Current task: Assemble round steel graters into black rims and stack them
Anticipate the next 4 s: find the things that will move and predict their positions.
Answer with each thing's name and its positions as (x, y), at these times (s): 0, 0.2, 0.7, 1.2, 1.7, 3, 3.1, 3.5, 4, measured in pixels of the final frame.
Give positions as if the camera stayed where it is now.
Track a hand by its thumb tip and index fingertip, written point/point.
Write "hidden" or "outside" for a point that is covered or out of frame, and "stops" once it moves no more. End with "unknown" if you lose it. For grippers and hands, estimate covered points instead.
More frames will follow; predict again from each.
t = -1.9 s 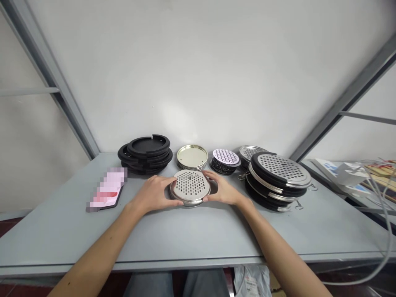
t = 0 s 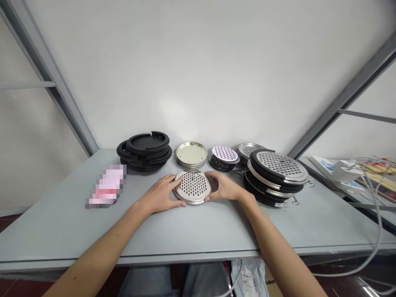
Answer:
round perforated steel grater: (192, 186) (192, 186) (196, 179) (190, 166) (202, 173) (210, 179) (207, 183) (203, 183) (212, 186)
left hand: (185, 205)/(183, 177) (184, 205)/(182, 177) (180, 180)/(183, 176) (175, 172)/(171, 184) (186, 186)/(188, 178) (182, 179)/(186, 173) (183, 181)/(187, 176) (181, 180)/(187, 183) (177, 177)/(181, 176)
right hand: (207, 201)/(202, 175) (206, 203)/(203, 176) (205, 184)/(203, 173) (204, 180)/(198, 173) (221, 167)/(212, 161) (214, 184)/(207, 173) (210, 190)/(201, 180) (205, 202)/(195, 193) (205, 179)/(206, 184)

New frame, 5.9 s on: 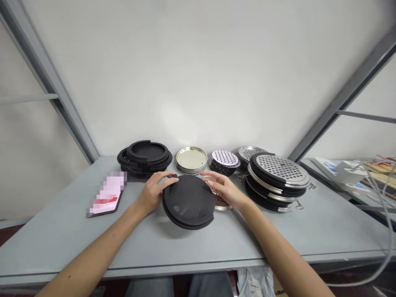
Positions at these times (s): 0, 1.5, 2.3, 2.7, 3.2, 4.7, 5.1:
round perforated steel grater: (219, 198) (213, 191) (206, 185) (196, 193) (195, 194) (189, 196) (188, 196)
round black plastic rim: (189, 200) (179, 194) (181, 201) (178, 198) (178, 198) (185, 198) (185, 198)
left hand: (169, 185)/(178, 181) (174, 219)/(175, 172) (174, 226)/(177, 180) (179, 224)/(180, 179) (175, 222)/(182, 187) (176, 220)/(178, 178) (175, 219)/(178, 180)
right hand: (208, 181)/(201, 175) (204, 193)/(204, 173) (209, 194)/(201, 183) (193, 215)/(185, 208) (202, 183)/(199, 184) (204, 215)/(198, 180) (202, 216)/(196, 180)

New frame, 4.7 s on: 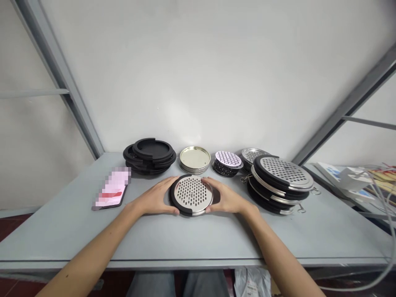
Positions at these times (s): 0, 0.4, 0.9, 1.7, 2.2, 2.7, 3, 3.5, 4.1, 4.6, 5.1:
round perforated steel grater: (193, 193) (192, 193) (193, 191) (194, 197) (195, 190) (199, 174) (197, 169) (196, 183) (193, 183) stops
round black plastic rim: (189, 196) (188, 195) (189, 194) (190, 199) (191, 194) (192, 183) (189, 180) (192, 189) (191, 190) (192, 183) (197, 188)
left hand: (179, 216)/(182, 176) (178, 216)/(182, 178) (181, 215)/(184, 178) (180, 224)/(185, 179) (183, 207)/(187, 184) (181, 189)/(185, 177) (181, 185)/(181, 179) (176, 190)/(187, 185) (179, 190)/(183, 182) (179, 189)/(183, 180) (177, 190)/(190, 186)
right hand: (207, 213)/(202, 179) (205, 214)/(200, 179) (205, 212)/(201, 175) (205, 220)/(199, 178) (206, 207)/(198, 179) (210, 181)/(204, 175) (210, 181)/(203, 171) (206, 194)/(202, 175) (206, 192)/(201, 182) (208, 183)/(210, 168) (197, 201)/(186, 193)

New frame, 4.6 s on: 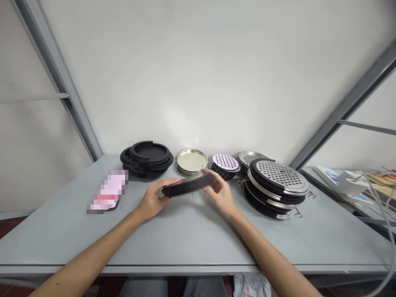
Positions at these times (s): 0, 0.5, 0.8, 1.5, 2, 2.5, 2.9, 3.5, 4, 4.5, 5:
round perforated steel grater: (186, 182) (188, 184) (190, 181) (272, 158) (278, 166) (275, 165) stops
round black plastic rim: (187, 186) (192, 191) (193, 187) (279, 164) (286, 173) (282, 171) stops
left hand: (174, 192)/(178, 183) (172, 194)/(185, 190) (172, 191)/(177, 180) (165, 184)/(168, 182) (165, 184)/(168, 184) (165, 185)/(168, 185) (165, 185)/(168, 186) (166, 185)/(168, 189) (169, 188)/(170, 191) stops
right hand: (203, 187)/(205, 171) (192, 205)/(181, 197) (199, 199)/(189, 188) (291, 172)/(282, 161) (308, 185)/(297, 172) (296, 187)/(288, 172) (293, 189)/(289, 173) (289, 181)/(282, 169) (286, 184)/(285, 171) (275, 185)/(274, 167) (281, 182)/(281, 166)

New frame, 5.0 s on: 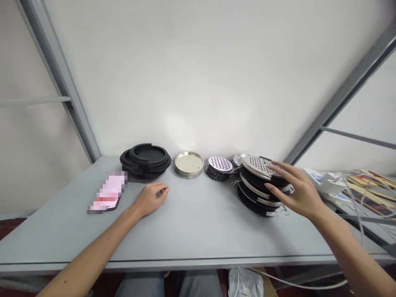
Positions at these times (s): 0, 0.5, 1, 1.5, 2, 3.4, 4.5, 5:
shallow gold metal tray: (189, 162) (189, 162) (189, 162) (186, 178) (184, 194) stops
lilac perforated disc: (220, 163) (220, 163) (220, 163) (220, 163) (220, 163) (217, 163) (186, 188) (185, 196)
left hand: (168, 189)/(168, 193) (173, 206)/(176, 189) (173, 203)/(176, 191) (169, 192)/(169, 173) (173, 206)/(174, 182) (175, 208)/(177, 187) (173, 198)/(171, 172) (170, 191)/(173, 190)
right hand: (269, 182)/(268, 167) (198, 187)/(193, 177) (192, 172)/(189, 173) (194, 190)/(189, 188) (190, 212)/(187, 213) (216, 170)/(215, 165) (195, 205)/(193, 199) (195, 211)/(193, 202)

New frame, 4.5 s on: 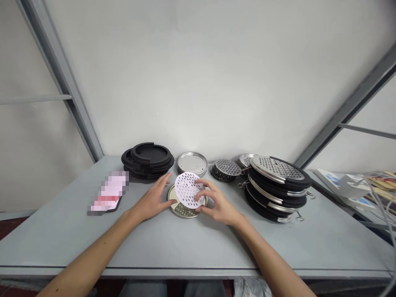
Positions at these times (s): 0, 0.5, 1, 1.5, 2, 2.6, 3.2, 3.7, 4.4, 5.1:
lilac perforated disc: (189, 190) (188, 199) (188, 184) (189, 187) (191, 194) (189, 191) (188, 196) (187, 197) stops
left hand: (176, 200)/(173, 173) (172, 192)/(175, 191) (168, 188)/(169, 190) (170, 189)/(171, 191) (176, 204)/(179, 188) (176, 206)/(178, 188) (177, 207)/(178, 200) (177, 206)/(178, 200) (177, 206)/(177, 195) (177, 207)/(177, 196)
right hand: (199, 208)/(196, 202) (199, 215)/(196, 205) (205, 188)/(204, 181) (208, 189)/(204, 188) (210, 193)/(206, 194) (209, 194)/(205, 196) (208, 197)/(202, 196) (204, 199)/(200, 191) (200, 198)/(198, 193) (198, 200)/(197, 194)

